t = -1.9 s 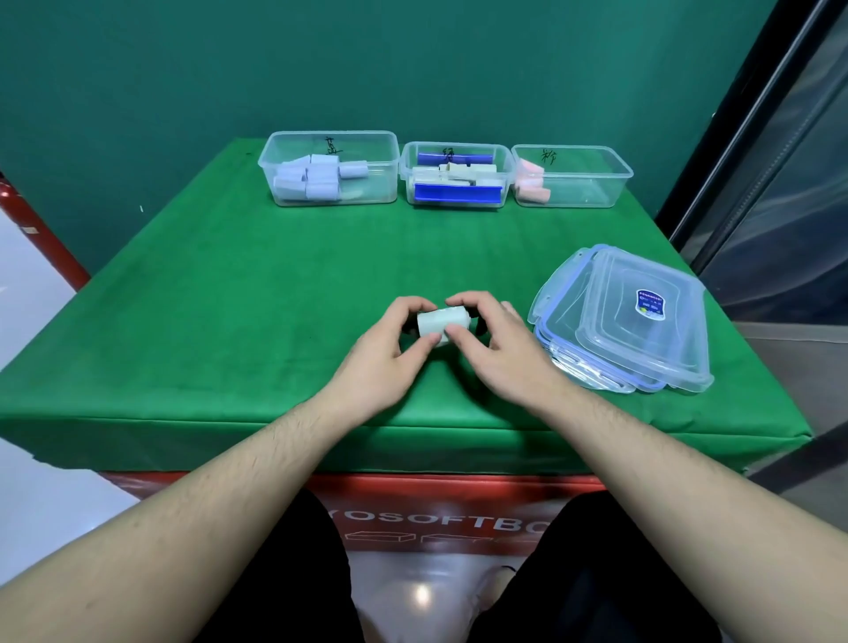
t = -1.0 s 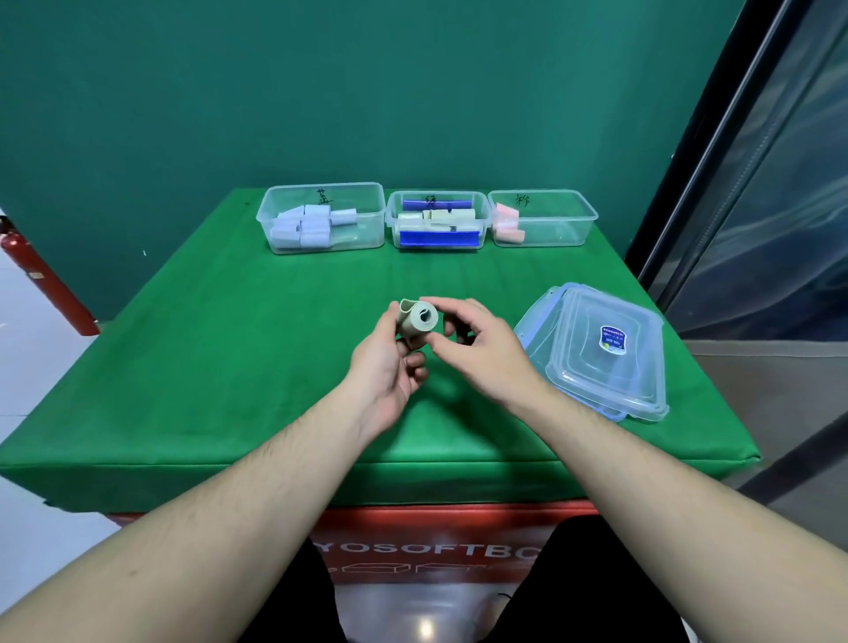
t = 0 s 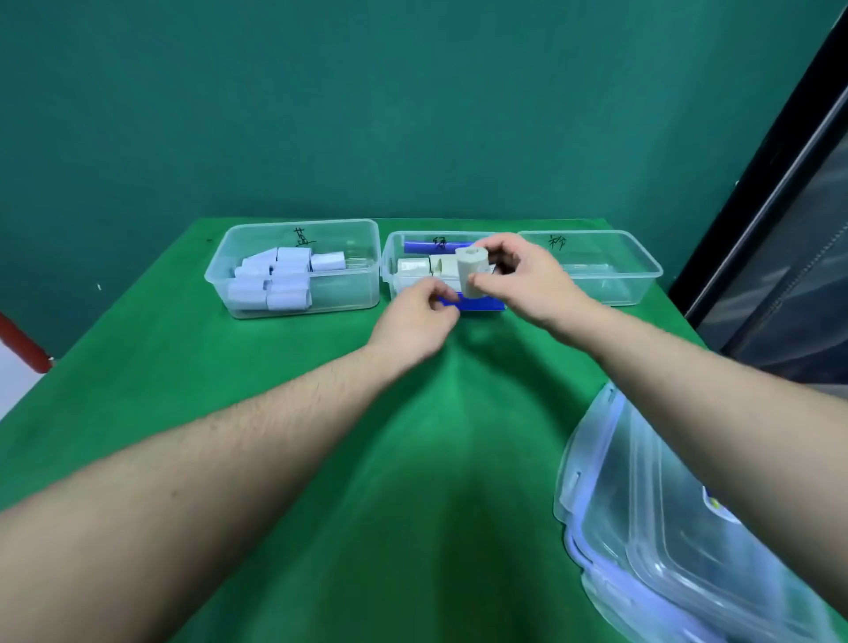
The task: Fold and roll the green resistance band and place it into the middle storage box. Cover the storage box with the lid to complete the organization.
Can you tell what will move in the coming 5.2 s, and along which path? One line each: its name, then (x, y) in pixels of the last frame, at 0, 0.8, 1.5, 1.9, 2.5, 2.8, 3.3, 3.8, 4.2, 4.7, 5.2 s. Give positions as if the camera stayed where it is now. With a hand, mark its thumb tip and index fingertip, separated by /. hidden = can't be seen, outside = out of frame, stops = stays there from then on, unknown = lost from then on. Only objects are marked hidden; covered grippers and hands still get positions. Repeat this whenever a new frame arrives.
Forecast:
rolled pale green resistance band: (473, 270) (481, 271) (477, 277) (481, 252) (513, 285) stops
clear lid with blue label: (726, 517) (726, 517) (726, 517) (726, 517) (726, 517) (726, 517) (696, 489) (668, 453) (581, 465) (471, 392) (419, 307)
left hand: (451, 309)/(458, 300) (461, 294)/(455, 283) (462, 292)/(457, 283) (463, 290)/(468, 271) (506, 388)/(505, 374) (570, 491)/(551, 483) (654, 541)/(650, 534) (626, 523)/(631, 521) (541, 473)/(515, 467) (423, 384)/(423, 378) (367, 307)/(381, 311)
right hand: (473, 282)/(470, 255) (491, 275)/(482, 271) (493, 284)/(480, 281) (483, 270)/(481, 272) (553, 334)/(550, 351) (641, 445)/(674, 469) (724, 506)/(743, 445) (732, 459)/(764, 419) (655, 447)/(653, 419) (564, 355)/(554, 349) (505, 315)/(501, 287)

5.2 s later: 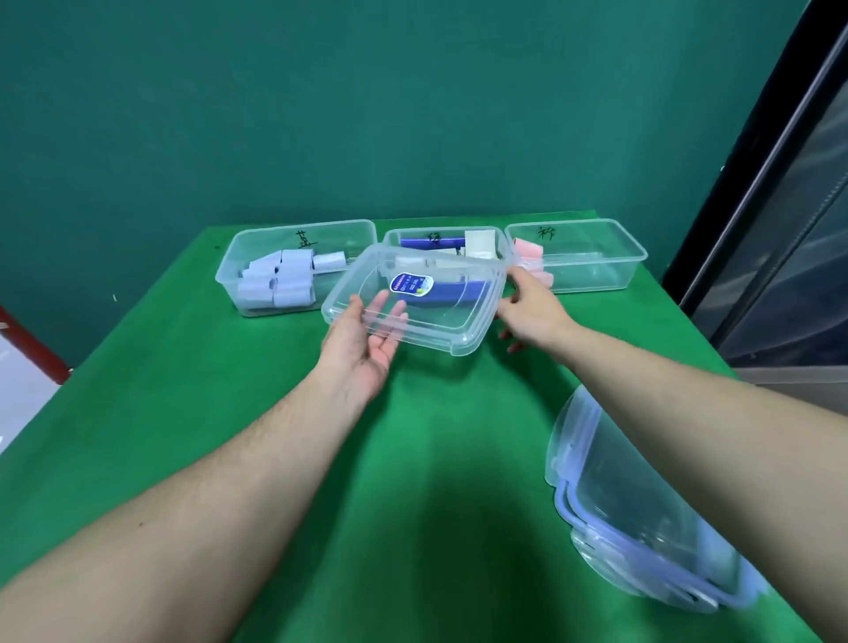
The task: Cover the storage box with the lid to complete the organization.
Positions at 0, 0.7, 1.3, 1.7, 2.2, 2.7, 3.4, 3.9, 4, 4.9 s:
clear lid with blue label: (415, 297) (420, 280) (456, 285) (452, 287) (454, 283) (456, 295) (454, 289) (456, 311) stops
clear box with dark blue latches: (448, 266) (445, 299) (458, 303) (456, 306) (458, 305) (458, 309) (456, 310) (458, 336) stops
left hand: (365, 297)/(379, 301) (376, 274)/(383, 283) (416, 282)/(376, 283) (396, 293)/(381, 282) (422, 290)/(435, 278) (430, 340)/(438, 297) (435, 332)/(436, 289) (450, 392)/(431, 328) (450, 400)/(448, 320) (453, 343)/(457, 318)
right hand: (496, 301)/(491, 275) (499, 317)/(486, 321) (514, 271)/(514, 281) (517, 272)/(516, 281) (525, 276)/(516, 277) (518, 284)/(521, 293) (518, 277)/(521, 260) (502, 291)/(505, 273) (492, 292)/(483, 267) (431, 249)/(457, 271)

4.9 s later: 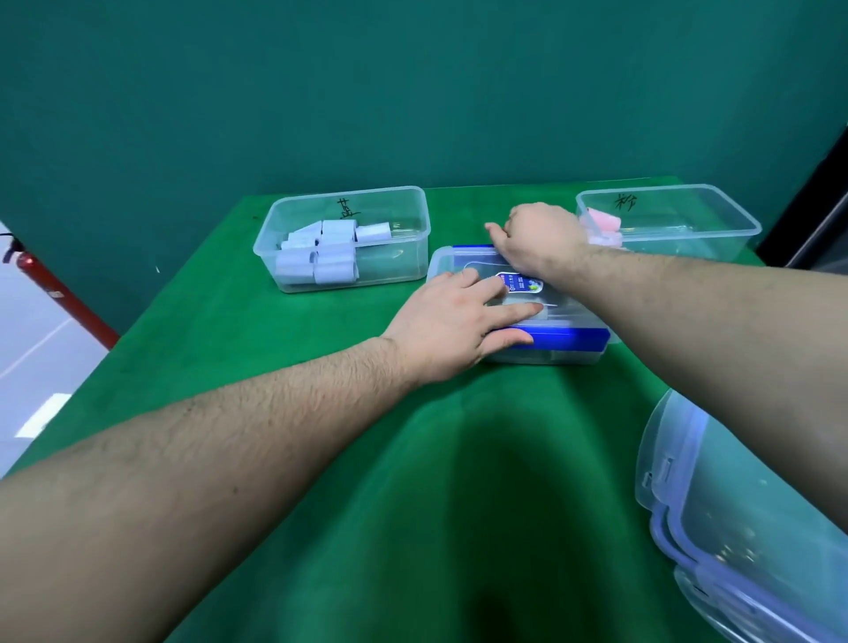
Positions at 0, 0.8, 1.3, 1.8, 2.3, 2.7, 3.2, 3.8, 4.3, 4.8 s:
large clear lid with blue rim: (762, 510) (762, 510) (778, 513) (720, 478) (461, 377) (362, 253) (346, 207) (324, 233) (277, 282) (276, 281)
large clear box of blue rolls: (344, 239) (344, 239) (344, 239) (344, 239) (344, 239) (344, 239) (344, 239) (321, 261) (277, 312) (280, 312)
left hand: (523, 331)/(526, 302) (710, 526)/(673, 462) (719, 539)/(674, 484) (599, 451)/(567, 415) (303, 358)/(329, 373) (245, 256)/(229, 241) (259, 208)/(242, 200) (235, 240)/(223, 238) (166, 293)/(183, 298) (159, 290)/(176, 297)
right hand: (492, 219)/(521, 245) (731, 375)/(702, 351) (792, 457)/(825, 416) outside (622, 320)/(622, 333) (480, 233)/(480, 230) (429, 197)/(438, 198) (415, 237)/(396, 231) (365, 271)/(356, 275) (355, 266)/(356, 289)

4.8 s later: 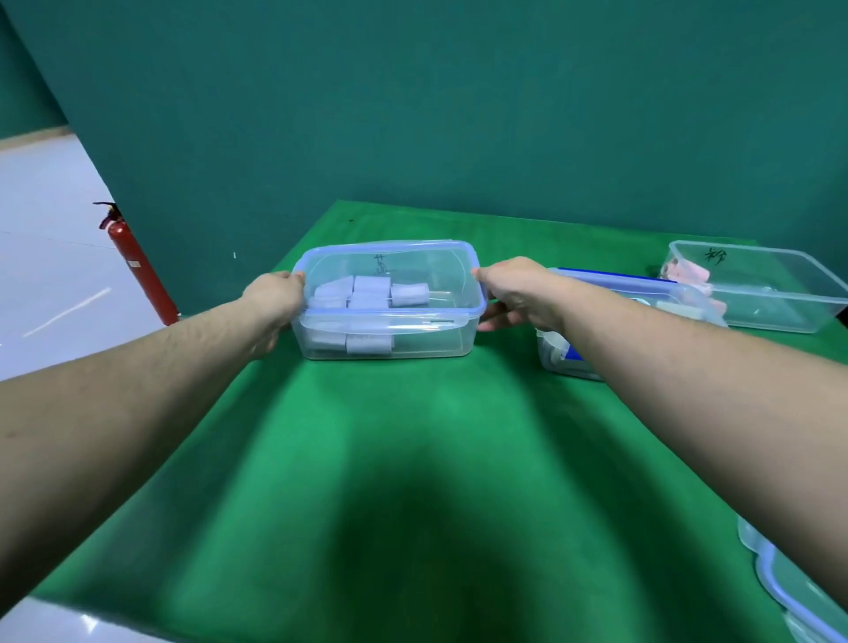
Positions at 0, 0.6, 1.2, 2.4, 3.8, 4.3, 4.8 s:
small clear lid with blue rim: (802, 583) (802, 583) (802, 583) (802, 583) outside (755, 266) (740, 271)
left hand: (294, 270)/(298, 279) (295, 274)/(307, 297) (383, 331)/(390, 289) (692, 470)/(692, 456) (809, 299)/(754, 264) (702, 247)/(703, 234) (683, 247)/(678, 241)
right hand: (475, 275)/(470, 297) (476, 284)/(465, 294) (392, 245)/(390, 246) (702, 373)/(666, 367) outside outside (835, 273)/(838, 270)

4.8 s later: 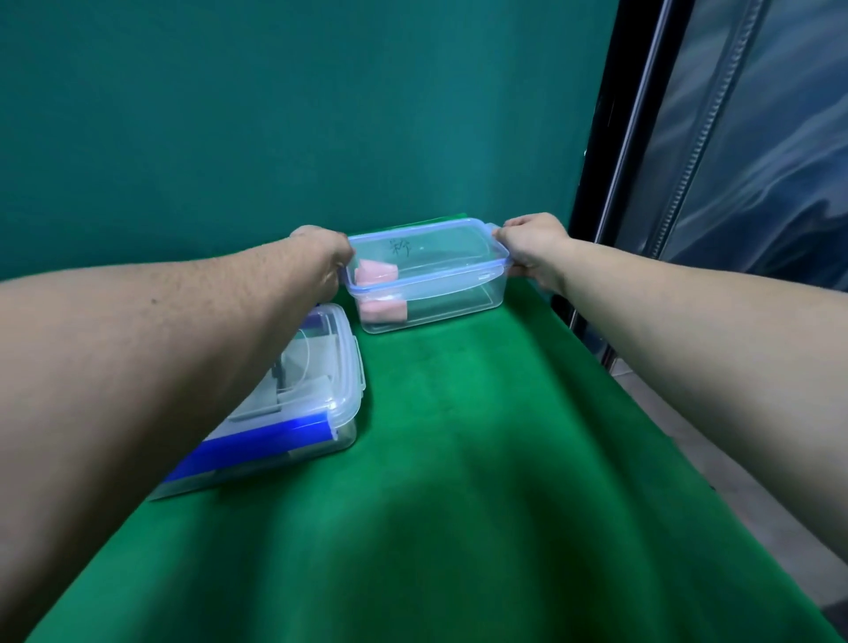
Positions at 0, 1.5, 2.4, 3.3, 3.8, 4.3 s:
small clear lid with blue rim: (425, 256) (570, 462) (558, 473) (551, 485) (527, 429) (492, 359)
small clear box of pink rolls: (428, 281) (502, 430) (502, 432) (508, 437) (506, 405) (486, 361)
left hand: (345, 250)/(345, 244) (427, 382)/(410, 349) (408, 405)/(384, 391) (592, 566)/(574, 464) (559, 478)/(576, 412) (533, 416)/(532, 367)
right hand: (492, 236)/(493, 233) (663, 382)/(646, 369) (650, 385)/(685, 447) (524, 362)/(496, 353) (496, 320)/(510, 359) (474, 289)/(459, 292)

